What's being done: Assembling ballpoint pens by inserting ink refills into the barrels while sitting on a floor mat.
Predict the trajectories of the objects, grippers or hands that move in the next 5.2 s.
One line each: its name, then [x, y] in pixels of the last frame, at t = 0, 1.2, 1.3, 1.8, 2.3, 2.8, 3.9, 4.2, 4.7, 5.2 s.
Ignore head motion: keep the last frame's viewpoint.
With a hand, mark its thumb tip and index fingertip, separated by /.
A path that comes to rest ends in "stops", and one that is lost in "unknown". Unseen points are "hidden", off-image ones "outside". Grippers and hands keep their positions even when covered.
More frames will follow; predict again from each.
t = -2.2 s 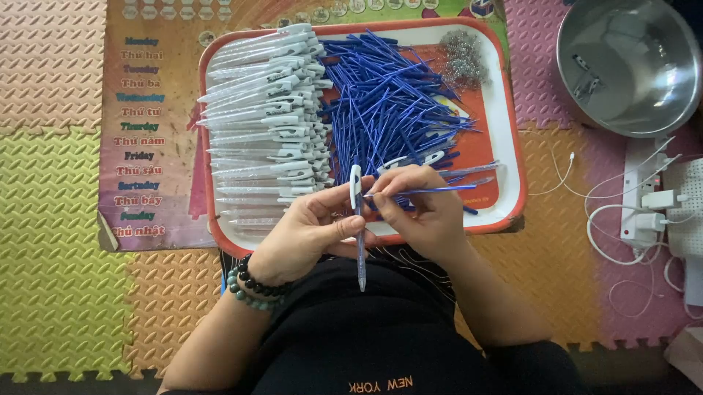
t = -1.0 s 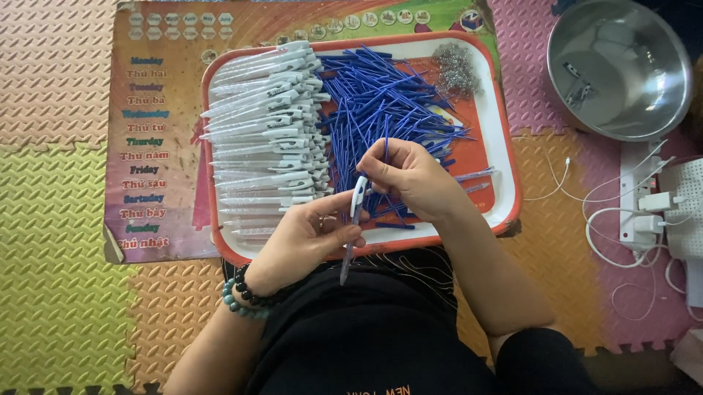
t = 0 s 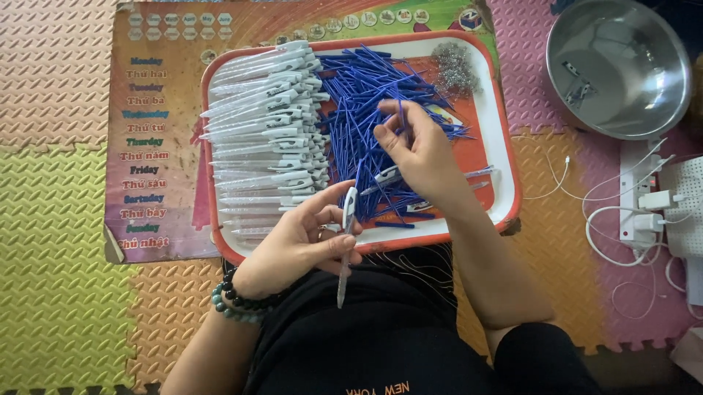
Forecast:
clear pen barrel with white clip: [346, 246] [342, 253] [334, 244] [264, 163] [267, 161] [267, 162] hidden hidden hidden hidden
clear pen barrel with white clip: [391, 173] [391, 173] [391, 173] [391, 173] [391, 173] [391, 173] [371, 177] [354, 203] [357, 209] [360, 206]
blue ink refill: hidden [400, 160] [410, 153] [511, 54] [514, 46] [438, 94] [394, 165] [414, 158] [405, 174] [415, 174]
left hand: [352, 239]/[348, 180] [354, 240]/[357, 199] [339, 235]/[343, 195] [271, 174]/[285, 151] [273, 173]/[284, 152] [276, 174]/[282, 154] [361, 200]/[359, 171] [334, 181]/[347, 168] [351, 203]/[357, 172] [351, 198]/[361, 172]
right hand: [376, 125]/[380, 110] [424, 131]/[413, 139] [446, 119]/[435, 128] [515, 47]/[516, 46] [515, 38]/[520, 37] [421, 101]/[414, 98] [368, 193]/[372, 178] [428, 141]/[391, 169] [371, 187]/[375, 180] [381, 179]/[387, 178]

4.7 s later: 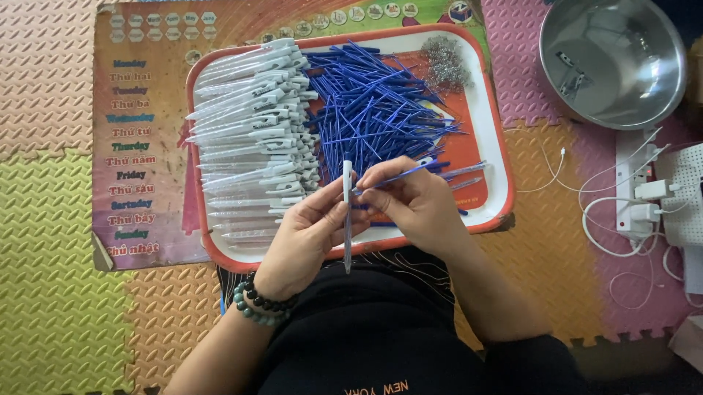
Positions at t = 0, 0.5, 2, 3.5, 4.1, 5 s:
clear pen barrel with white clip: [347, 215] [351, 212] [351, 209] [353, 229] [344, 236] [313, 195]
left hand: [345, 206]/[351, 175] [345, 201]/[355, 174] [346, 199]/[351, 172] [351, 218]/[357, 185] [342, 215]/[353, 189] [308, 189]/[330, 193]
right hand: [363, 191]/[368, 183] [374, 182]/[380, 181] [360, 187]/[371, 184] [381, 136]/[377, 149] [377, 152]/[364, 143] [353, 197]/[342, 197]

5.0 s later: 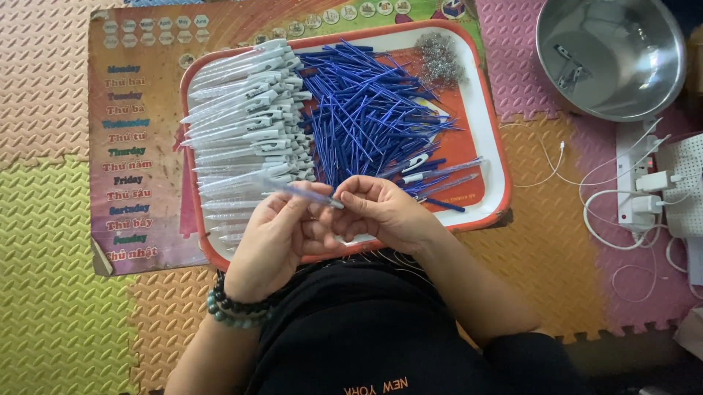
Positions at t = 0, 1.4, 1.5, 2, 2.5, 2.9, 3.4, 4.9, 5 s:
clear pen barrel with white clip: [302, 193] [111, 150] [107, 155] [84, 172] [181, 175] [216, 184] [184, 200] [246, 164] [245, 163]
blue ink refill: hidden hidden hidden [167, 153] [295, 166] [337, 161] [425, 126] [485, 29] [491, 25]
left hand: [302, 187]/[324, 191] [133, 158]/[132, 151] [130, 160]/[130, 152] [100, 166]/[101, 161] [205, 176]/[204, 165] [240, 180]/[242, 169] [213, 183]/[215, 171] [250, 166]/[248, 154] [248, 169]/[249, 150]
right hand: [348, 194]/[338, 195] [363, 186]/[349, 187] [362, 184]/[348, 187] [336, 194]/[326, 195] [310, 183]/[296, 160] [364, 157]/[345, 149] [454, 121]/[436, 118] [482, 25]/[486, 26] [487, 20]/[492, 17]

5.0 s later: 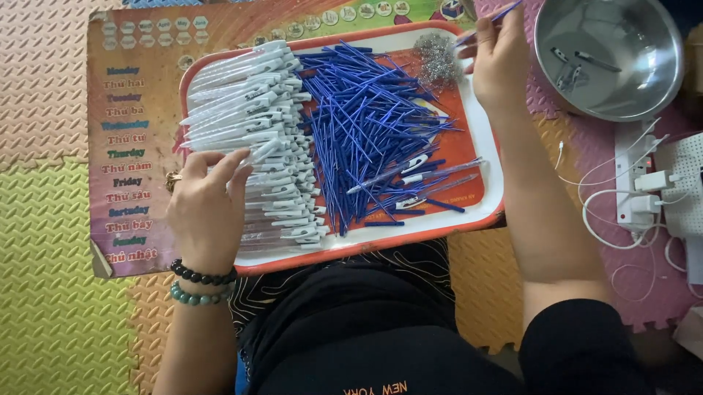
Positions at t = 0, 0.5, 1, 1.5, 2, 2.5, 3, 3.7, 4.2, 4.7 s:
clear pen barrel with white clip: [443, 171] [443, 171] [431, 170] [339, 205] [327, 230] [330, 223] [329, 222] [331, 221] [337, 231] [345, 238]
blue ink refill: [487, 23] [455, 98] [427, 163] [372, 190] [397, 173] [390, 185] [386, 211] [378, 234] [399, 153] [389, 152]
left hand: [245, 169]/[245, 150] [243, 162]/[252, 150] [241, 166]/[249, 158] [345, 211]/[341, 183] [331, 208]/[325, 167] [345, 220]/[332, 171] [345, 220]/[329, 172] [346, 222]/[323, 174] [355, 226]/[340, 180] [361, 235]/[351, 192]
right hand: [483, 19]/[488, 15] [456, 114]/[444, 112] [442, 169]/[438, 163] [358, 213]/[357, 201] [409, 156]/[382, 177] [357, 198]/[364, 190] [340, 211]/[359, 205] [338, 214]/[348, 216] [385, 155]/[380, 142] [352, 176]/[352, 185]

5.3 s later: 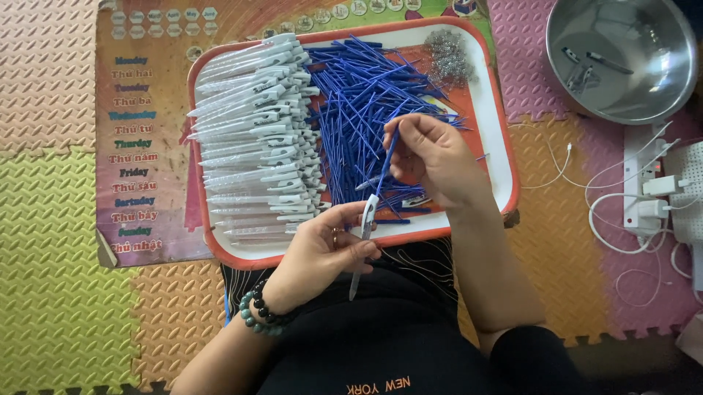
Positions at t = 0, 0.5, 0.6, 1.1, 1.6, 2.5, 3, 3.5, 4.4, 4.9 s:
clear pen barrel with white clip: [362, 247] [352, 257] [350, 253] [347, 255] [252, 184] [257, 168] [259, 166] hidden hidden hidden
clear pen barrel with white clip: [417, 200] [417, 200] [417, 200] [417, 200] [417, 200] [417, 200] [417, 200] [438, 183] [358, 217] [361, 219]
blue ink refill: [391, 148] [401, 130] hidden hidden hidden hidden hidden hidden hidden hidden
blue ink refill: hidden hidden hidden [379, 163] [454, 119] [508, 35] [484, 102] [461, 167] [401, 177] [416, 186]
left hand: [373, 247]/[369, 204] [362, 248]/[356, 185] [358, 243]/[350, 181] [361, 248]/[354, 185] [258, 183]/[259, 173] [263, 179]/[269, 159] [266, 179]/[272, 158] [305, 181]/[310, 168] [361, 215]/[362, 178] [362, 218]/[361, 181]
right hand: [405, 119]/[391, 128] [419, 99]/[406, 109] [392, 118]/[394, 112] [384, 144]/[376, 158] [463, 113]/[459, 112] [499, 35]/[509, 33] [486, 111]/[470, 105] [456, 185]/[455, 176] [412, 161]/[388, 176] [372, 198]/[379, 194]

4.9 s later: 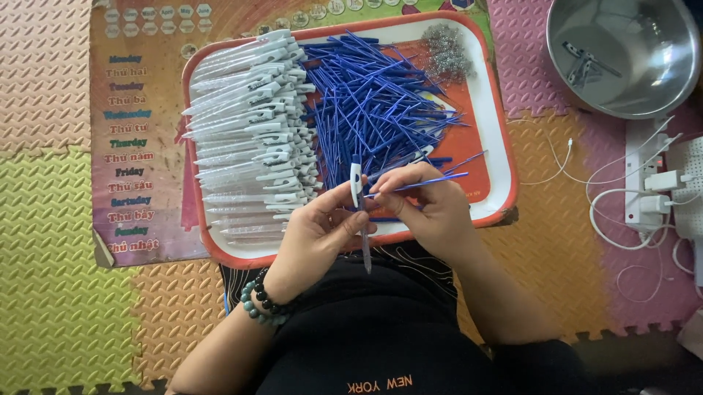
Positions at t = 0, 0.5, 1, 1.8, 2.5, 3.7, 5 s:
clear pen barrel with white clip: [361, 218] [362, 218] [362, 217] [363, 219] [352, 216] [363, 245] [328, 262]
blue ink refill: [417, 184] [413, 189] [408, 193] [413, 202] hidden hidden hidden
left hand: [363, 217]/[362, 179] [361, 214]/[359, 176] [362, 213]/[358, 176] [362, 213]/[362, 178] [349, 208]/[339, 171] [363, 235]/[359, 183] [337, 229]/[351, 222]
right hand: [373, 197]/[380, 193] [370, 198]/[380, 191] [364, 195]/[375, 192] [368, 202]/[379, 198] [380, 182]/[397, 112] [390, 130]/[393, 112] [400, 159]/[386, 164]

